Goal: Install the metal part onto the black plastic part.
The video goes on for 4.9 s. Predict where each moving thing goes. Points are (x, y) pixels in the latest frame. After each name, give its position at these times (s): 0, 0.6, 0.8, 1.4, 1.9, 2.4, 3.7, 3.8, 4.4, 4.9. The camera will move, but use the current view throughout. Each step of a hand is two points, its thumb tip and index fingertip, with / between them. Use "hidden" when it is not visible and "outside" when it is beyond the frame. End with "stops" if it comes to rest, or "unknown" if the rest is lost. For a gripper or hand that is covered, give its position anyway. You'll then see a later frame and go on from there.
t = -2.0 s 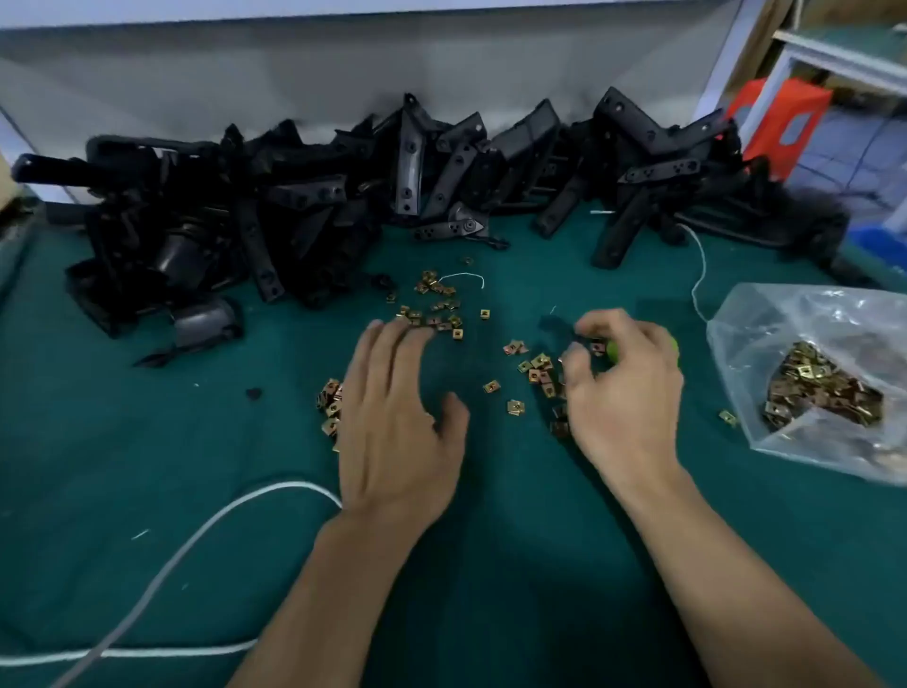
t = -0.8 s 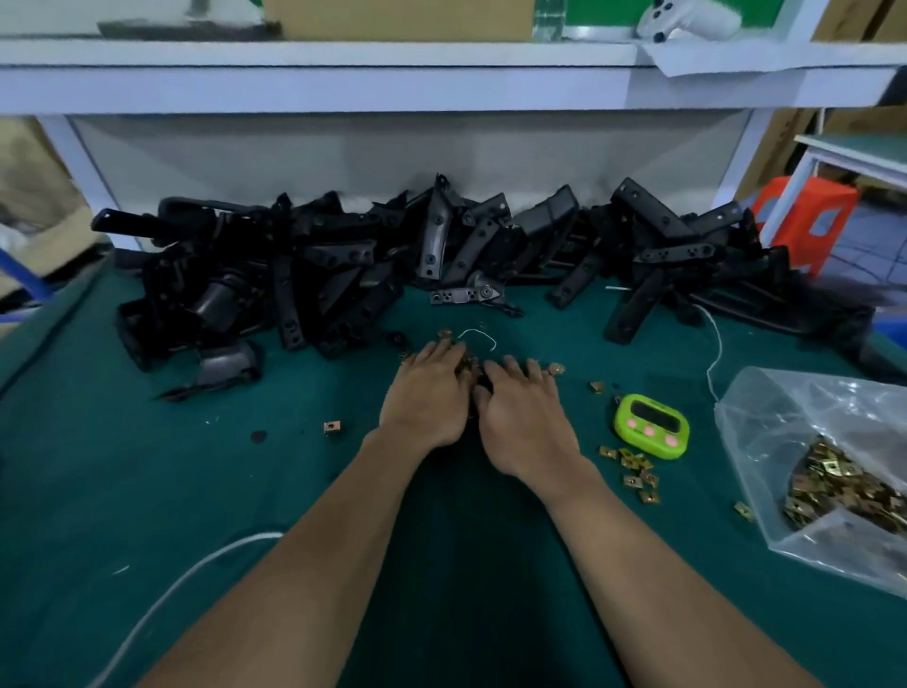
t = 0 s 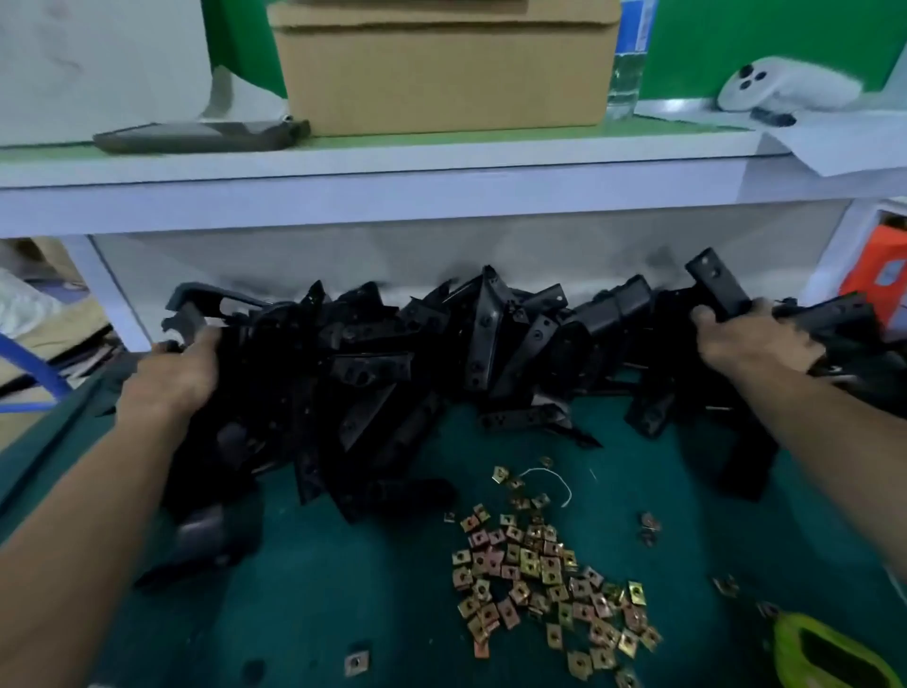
black plastic bracket: hidden hidden (597, 388) (597, 646) (555, 628) (614, 630) (565, 630) (568, 628) (561, 636) (550, 636)
small brass clip: hidden hidden hidden hidden hidden hidden (522, 622) (529, 613) (528, 647) (526, 651)
heap of black plastic brackets: (468, 362) (464, 364) (466, 370) (501, 394) stops
left hand: (218, 320)/(187, 355) (314, 338)/(280, 332) (392, 404)/(363, 352) (546, 677)/(558, 681) (544, 661)/(553, 648) (452, 621)/(441, 576) (524, 640)/(516, 584) (529, 643)/(519, 579) (524, 656)/(531, 622) (528, 667)/(523, 636)
right hand: (710, 307)/(762, 319) (625, 351)/(631, 341) (562, 406)/(569, 399) (597, 603)/(596, 636) outside/(542, 616) outside/(625, 671) outside/(561, 654) outside/(563, 648) (576, 685)/(561, 656) outside/(554, 662)

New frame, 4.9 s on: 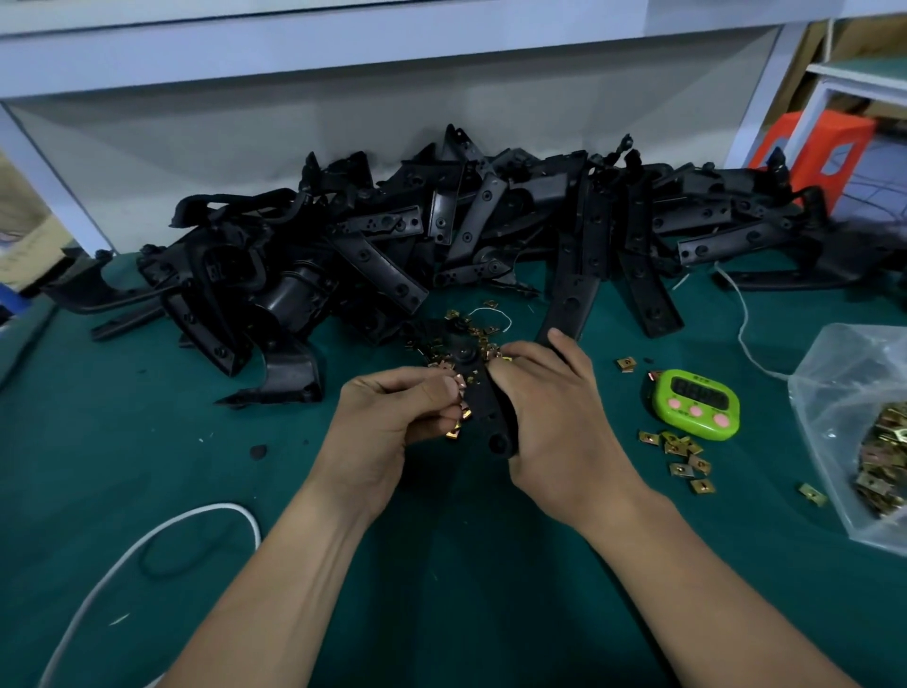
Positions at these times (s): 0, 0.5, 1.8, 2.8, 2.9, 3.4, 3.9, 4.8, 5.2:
black plastic bracket: (485, 393) (482, 404) (514, 383) (514, 382) (518, 377) (515, 379) (491, 382) (493, 376) (639, 328)
small brass clip: (459, 382) (463, 386) (502, 358) (500, 356) (504, 351) (498, 353) (477, 368) (485, 363) (620, 280)
small brass clip: hidden hidden hidden (489, 401) (490, 396) (506, 408) (500, 413) hidden hidden
left hand: (458, 385)/(459, 379) (460, 393)/(457, 377) (471, 414)/(458, 398) (478, 386)/(486, 373) (480, 388)/(495, 379) (507, 404)/(511, 420) (512, 405)/(497, 438) (500, 393)/(510, 337) (653, 282)/(726, 248)
right hand: (512, 435)/(486, 404) (499, 438)/(481, 408) (526, 427)/(523, 403) (524, 421)/(520, 400) (527, 417)/(523, 393) (523, 425)/(515, 378) (512, 436)/(495, 383) (488, 442)/(487, 389) (592, 387)/(597, 361)

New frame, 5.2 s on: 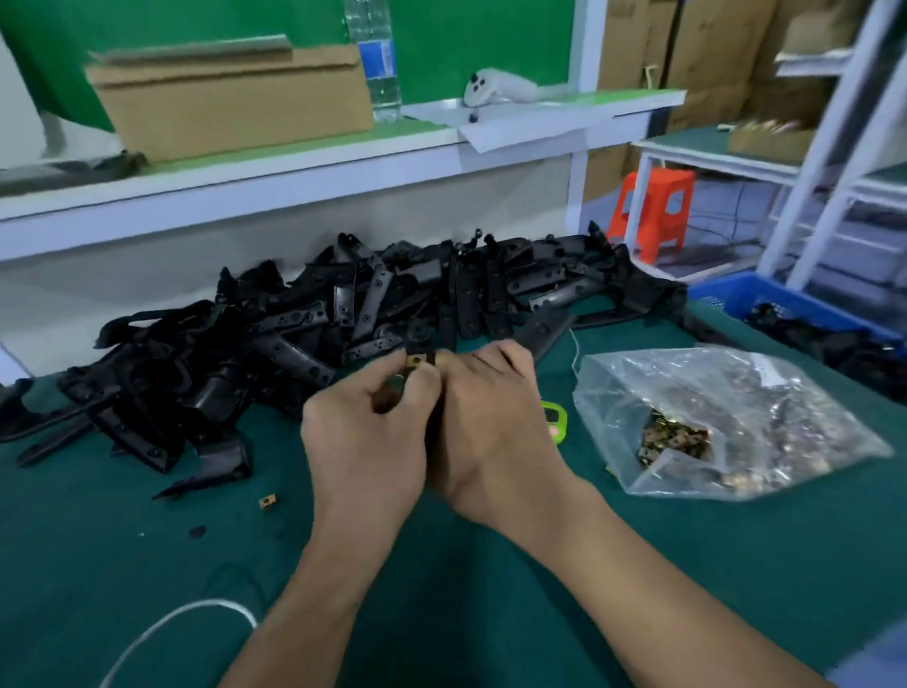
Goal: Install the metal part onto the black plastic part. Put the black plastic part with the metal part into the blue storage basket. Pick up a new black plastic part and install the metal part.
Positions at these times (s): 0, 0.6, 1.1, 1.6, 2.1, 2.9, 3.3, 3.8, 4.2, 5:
black plastic bracket: (432, 386) outside hidden hidden hidden hidden hidden hidden hidden hidden
black plastic bracket: hidden hidden hidden hidden hidden hidden hidden hidden (348, 398) (401, 412)
pile of loose brass clips: (376, 426) (376, 426) (376, 426) (376, 426) (376, 426) (376, 426) (376, 426) (373, 439) (324, 436) (324, 436)
handful of brass clips: hidden hidden hidden hidden hidden (560, 433) (423, 432) (405, 458) hidden hidden
clear plastic bag of brass clips: (716, 423) (716, 423) (716, 423) (652, 436) (691, 412) (696, 437) stops
left hand: (430, 361)/(443, 345) outside (826, 230)/(829, 213) (655, 376)/(666, 390) (632, 461)/(628, 377) (470, 431)/(495, 425) (384, 486)/(366, 447) (393, 476)/(395, 444) (340, 461)/(353, 441) (339, 461)/(343, 436)
right hand: (421, 425)/(424, 408) outside outside (698, 350)/(679, 356) (625, 463)/(641, 427) (580, 434)/(559, 437) (437, 444)/(406, 432) (418, 424)/(387, 437) (368, 387)/(349, 379) (386, 433)/(384, 401)

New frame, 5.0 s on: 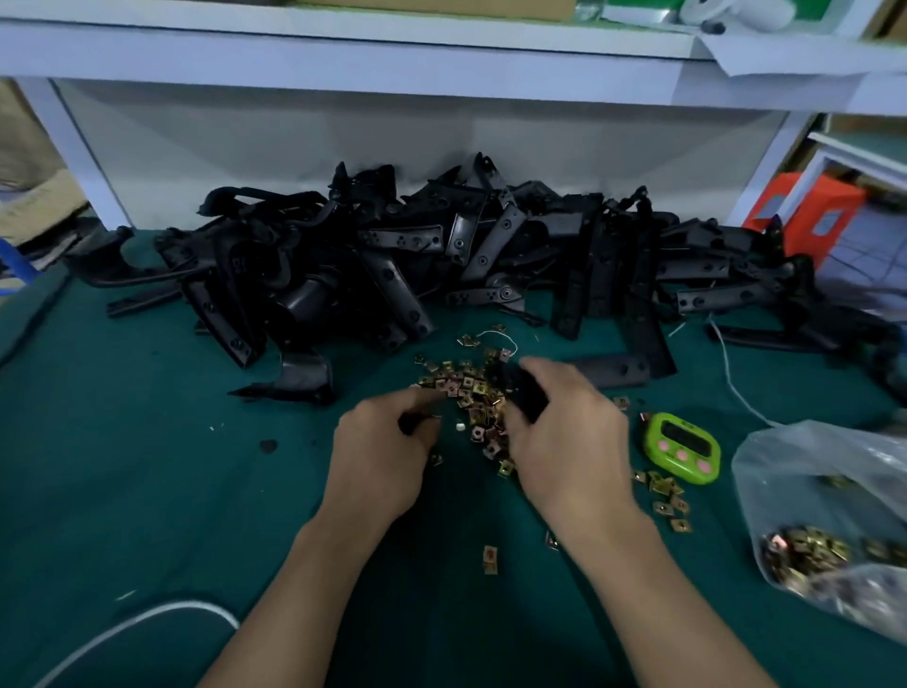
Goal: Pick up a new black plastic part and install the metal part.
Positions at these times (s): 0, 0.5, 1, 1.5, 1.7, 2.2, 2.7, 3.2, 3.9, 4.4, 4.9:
black plastic bracket: (527, 389) (511, 399) (543, 388) (523, 419) (517, 422) (516, 431) (510, 431) (503, 442) (519, 428) (517, 425) (529, 419)
small brass clip: hidden (438, 417) (453, 409) (486, 412) (489, 414) (487, 424) (486, 419) (489, 428) (508, 399) (506, 396) (519, 386)
left hand: (432, 419)/(443, 391) (428, 410)/(454, 398) (451, 417)/(449, 381) (478, 421)/(484, 403) (483, 423)/(488, 406) (485, 431)/(486, 417) (481, 426)/(485, 413) (484, 436)/(482, 427) (422, 383)/(421, 384) (440, 448)/(442, 449) (511, 445)/(523, 437)
right hand: (502, 407)/(510, 369) (539, 429)/(523, 374) (554, 414)/(567, 361) (543, 438)/(532, 401) (551, 444)/(530, 406) (571, 425)/(542, 415) (563, 426)/(528, 407) (547, 434)/(517, 417) (532, 441)/(511, 416) (531, 442)/(513, 402) (549, 449)/(537, 397)

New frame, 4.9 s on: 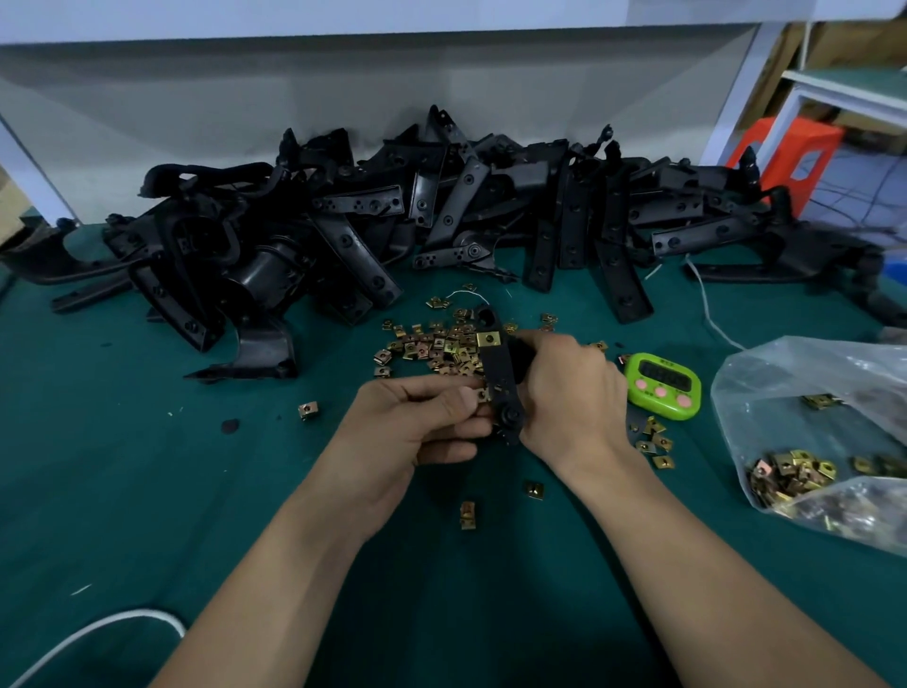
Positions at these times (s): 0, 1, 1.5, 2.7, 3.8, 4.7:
small brass clip: (489, 339) (472, 358) (480, 351) (482, 355) (474, 356) (476, 340)
small brass clip: (483, 396) (498, 403) (505, 403) (493, 405) (490, 399) (489, 389)
left hand: (475, 391)/(488, 384) (495, 407)/(479, 406) (516, 406)/(495, 407) (500, 406)/(499, 415) (497, 397)/(494, 415) (480, 392)/(507, 389)
right hand: (524, 400)/(508, 349) (526, 392)/(506, 366) (535, 378)/(520, 365) (534, 365)/(514, 353) (535, 365)/(519, 363) (496, 380)/(497, 361)

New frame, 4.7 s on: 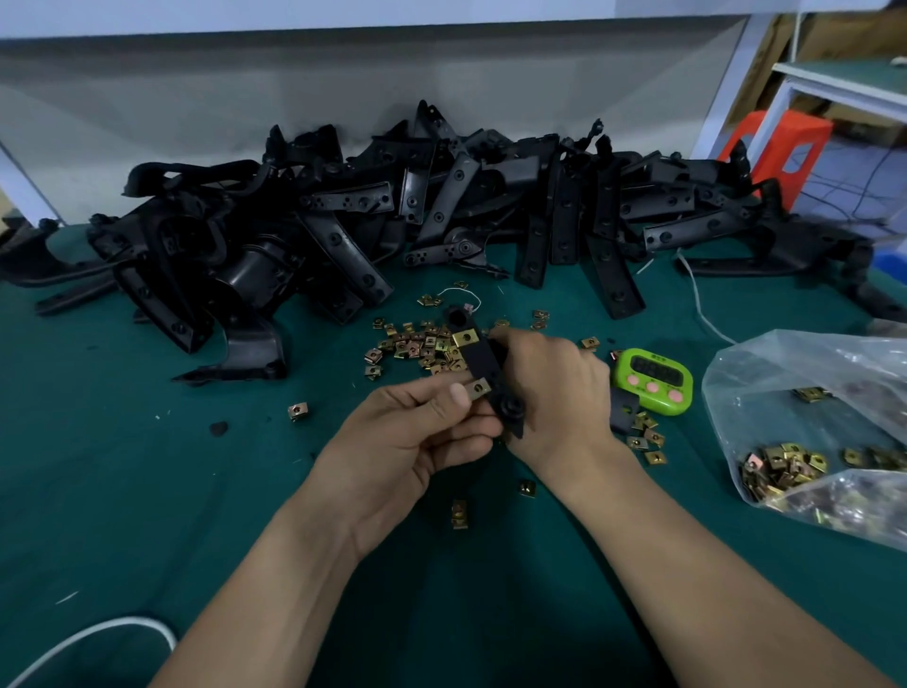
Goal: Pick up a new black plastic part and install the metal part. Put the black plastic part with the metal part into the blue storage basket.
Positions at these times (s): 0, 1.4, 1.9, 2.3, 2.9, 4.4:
black plastic bracket: (486, 366) outside outside hidden hidden hidden
black plastic bracket: hidden hidden hidden hidden (472, 245) (481, 336)
small brass clip: (466, 338) outside hidden hidden hidden hidden
left hand: (469, 391)/(497, 387) outside outside outside (371, 357)/(388, 334) (389, 403)/(393, 366)
right hand: (488, 378)/(488, 359) outside outside outside (483, 289)/(486, 229) (462, 398)/(444, 385)

